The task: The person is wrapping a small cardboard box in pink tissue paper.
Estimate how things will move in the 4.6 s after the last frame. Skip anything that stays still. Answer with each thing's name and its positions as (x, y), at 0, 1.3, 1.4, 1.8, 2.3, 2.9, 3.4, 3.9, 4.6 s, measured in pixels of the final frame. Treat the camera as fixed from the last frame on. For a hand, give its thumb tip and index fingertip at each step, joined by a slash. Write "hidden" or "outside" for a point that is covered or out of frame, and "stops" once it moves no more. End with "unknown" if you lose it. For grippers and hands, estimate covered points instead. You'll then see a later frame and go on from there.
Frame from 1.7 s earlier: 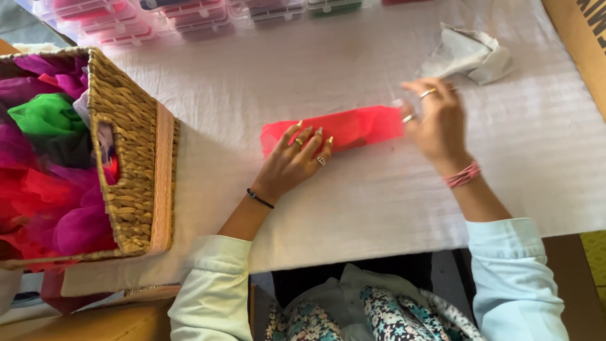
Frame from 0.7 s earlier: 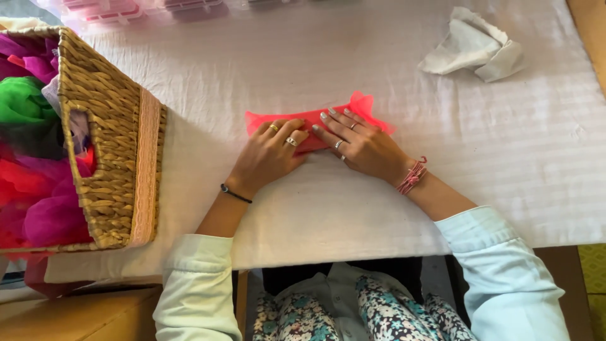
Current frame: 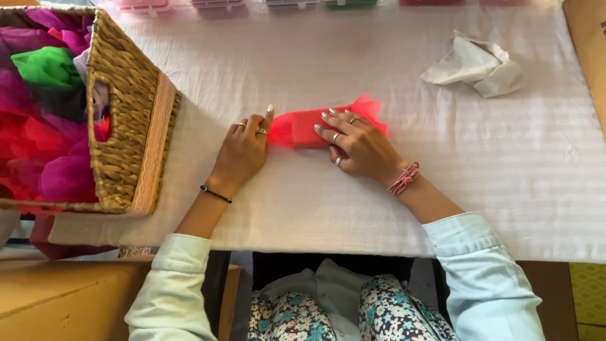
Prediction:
small box wrapped in pink tissue paper: (322, 128) (327, 127) (327, 127) (331, 127) (333, 126) (337, 125) (336, 126) (335, 125) (329, 124)
left hand: (261, 137)/(269, 111) (309, 133)/(315, 120) (310, 130)/(307, 104) (314, 129)/(321, 123) (322, 138)/(328, 120) (320, 135)/(327, 119) (318, 137)/(326, 120) (318, 136)/(326, 119) (321, 140)/(334, 122)
right hand: (334, 147)/(318, 129) (335, 148)/(324, 132) (335, 148)/(324, 132) (341, 148)/(332, 129) (352, 147)/(352, 95) (359, 117)/(372, 106) (379, 116)/(380, 107) (387, 115)/(374, 109) (360, 111)/(362, 105)

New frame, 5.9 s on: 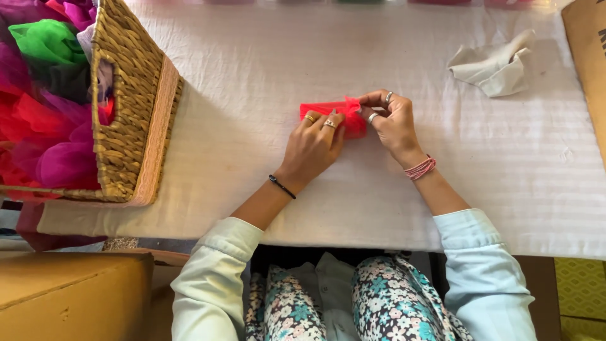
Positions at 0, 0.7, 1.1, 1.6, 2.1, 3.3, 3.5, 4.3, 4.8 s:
left hand: (340, 126)/(340, 118) (343, 123)/(342, 111) (328, 125)/(329, 95) (328, 127)/(339, 106) (328, 120)/(335, 99) (309, 109)/(307, 77) (317, 115)/(320, 105) (326, 143)/(329, 106) (323, 124)/(338, 98)
right hand: (361, 109)/(358, 102) (355, 114)/(352, 109) (347, 120)/(344, 108) (353, 120)/(346, 112) (346, 124)/(339, 112) (339, 144)/(333, 119) (339, 143)/(334, 118) (342, 134)/(338, 109) (342, 131)/(343, 101)

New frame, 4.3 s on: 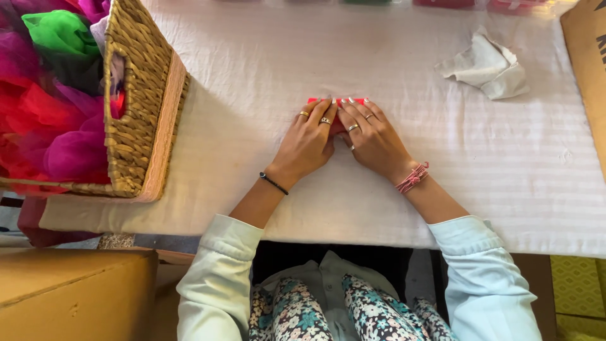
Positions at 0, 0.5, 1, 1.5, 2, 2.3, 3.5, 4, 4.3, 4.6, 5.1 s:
small box wrapped in pink tissue paper: (338, 116) (340, 112) (341, 112) (342, 112) (343, 111) (349, 108) (342, 100) (344, 90) (342, 81) (345, 74) (344, 75)
left hand: (328, 141)/(332, 104) (326, 122)/(342, 96) (329, 125)/(339, 105) (327, 123)/(338, 105) (328, 120)/(339, 102) (332, 120)/(342, 100) (338, 84)/(336, 86) (318, 56)/(318, 50) (326, 62)/(323, 51) (326, 64)/(321, 51) (330, 94)/(337, 56)
right hand: (344, 133)/(341, 107) (345, 130)/(346, 99) (345, 130)/(352, 95) (354, 130)/(345, 101) (356, 126)/(349, 101) (359, 127)/(350, 96) (355, 95)/(356, 85) (346, 116)/(345, 73) (348, 105)/(347, 66) (349, 95)/(347, 57) (350, 98)/(347, 59)

